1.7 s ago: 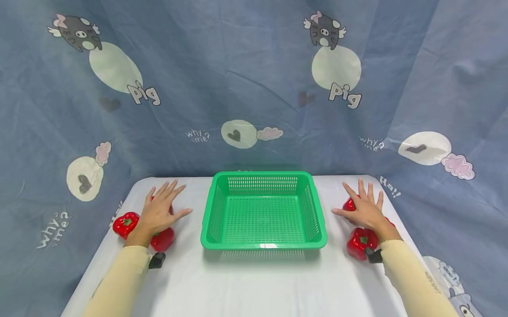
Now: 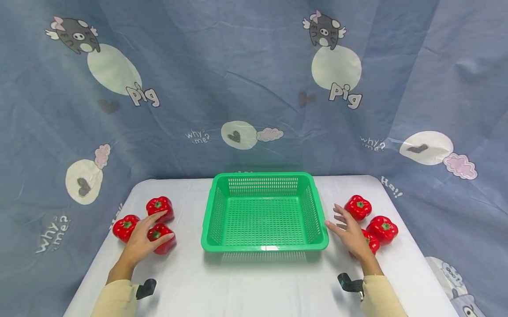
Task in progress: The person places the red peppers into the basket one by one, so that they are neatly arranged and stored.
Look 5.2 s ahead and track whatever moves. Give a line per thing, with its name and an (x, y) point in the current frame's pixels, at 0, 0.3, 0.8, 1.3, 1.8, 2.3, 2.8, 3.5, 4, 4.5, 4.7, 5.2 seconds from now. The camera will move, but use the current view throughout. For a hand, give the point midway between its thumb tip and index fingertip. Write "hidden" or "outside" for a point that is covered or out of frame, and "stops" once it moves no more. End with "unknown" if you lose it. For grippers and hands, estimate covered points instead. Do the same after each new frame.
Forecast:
red bell pepper: (162, 240) (162, 240) (162, 240) (163, 240) (162, 241) (163, 238) (168, 227) (177, 216) (191, 206) (208, 194) (215, 190) (230, 184)
left hand: (163, 223) (164, 226) (166, 232) (165, 235) (165, 235) (165, 232) (170, 222) (179, 214) (192, 205) (209, 193) (215, 189) (229, 184)

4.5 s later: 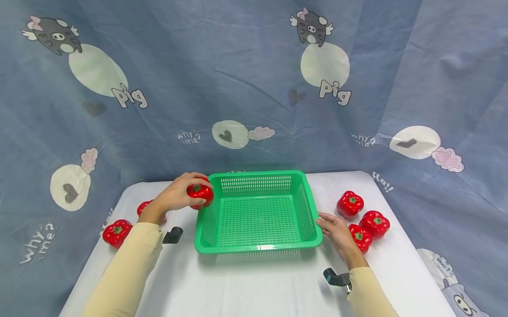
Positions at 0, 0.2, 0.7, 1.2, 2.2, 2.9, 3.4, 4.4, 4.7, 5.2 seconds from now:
red bell pepper: (200, 195) (207, 191) (222, 185) (230, 186) (227, 197) stops
left hand: (201, 195) (207, 190) (221, 185) (229, 187) (226, 199) (226, 200) (227, 198) (214, 194) (203, 195) (180, 198)

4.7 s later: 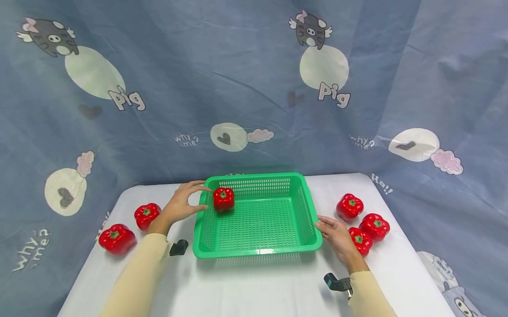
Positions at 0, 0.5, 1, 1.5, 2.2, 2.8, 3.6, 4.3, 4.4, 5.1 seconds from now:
red bell pepper: (117, 239) (117, 239) (117, 239) (117, 239) (117, 239) (120, 239) (118, 238) (123, 223) (126, 219) (146, 208)
left hand: (202, 198) (178, 202) (150, 206) (124, 217) (121, 230) (121, 233) (118, 230) (126, 217) (130, 214) (148, 206)

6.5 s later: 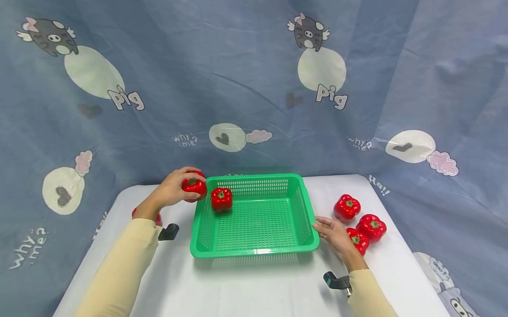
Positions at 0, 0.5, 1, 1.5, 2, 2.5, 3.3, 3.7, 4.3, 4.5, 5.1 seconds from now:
red bell pepper: (194, 187) (212, 185) (229, 184) (237, 183) (242, 188) (244, 193) stops
left hand: (195, 189) (213, 187) (229, 188) (237, 186) (242, 192) (242, 197) (243, 202) (243, 201) (237, 195) (229, 192) (199, 194)

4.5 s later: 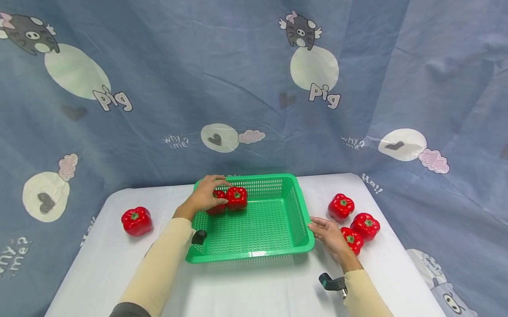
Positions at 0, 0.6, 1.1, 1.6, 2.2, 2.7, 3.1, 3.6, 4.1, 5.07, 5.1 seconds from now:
red bell pepper: (136, 221) (136, 221) (136, 221) (136, 221) (136, 221) (139, 222) (139, 221) (139, 222) (144, 219) (152, 202) (151, 202)
left hand: (223, 194) (191, 197) (167, 198) (148, 211) (145, 218) (142, 223) (142, 223) (141, 222) (145, 218) (152, 202) (152, 202)

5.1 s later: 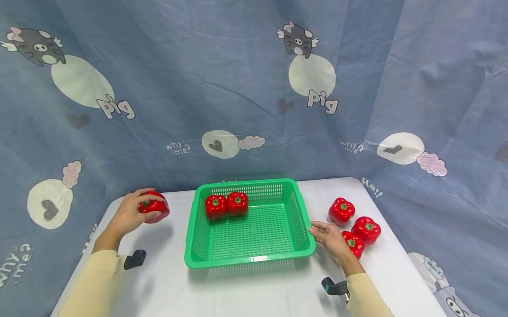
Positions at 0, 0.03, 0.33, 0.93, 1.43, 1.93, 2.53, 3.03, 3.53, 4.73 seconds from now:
red bell pepper: (154, 207) (154, 207) (159, 203) (182, 194) (202, 189) (221, 187) (238, 184) (248, 185) (257, 188) (261, 197)
left hand: (153, 207) (154, 207) (158, 205) (182, 197) (204, 194) (221, 195) (237, 190) (248, 191) (257, 195) (261, 204)

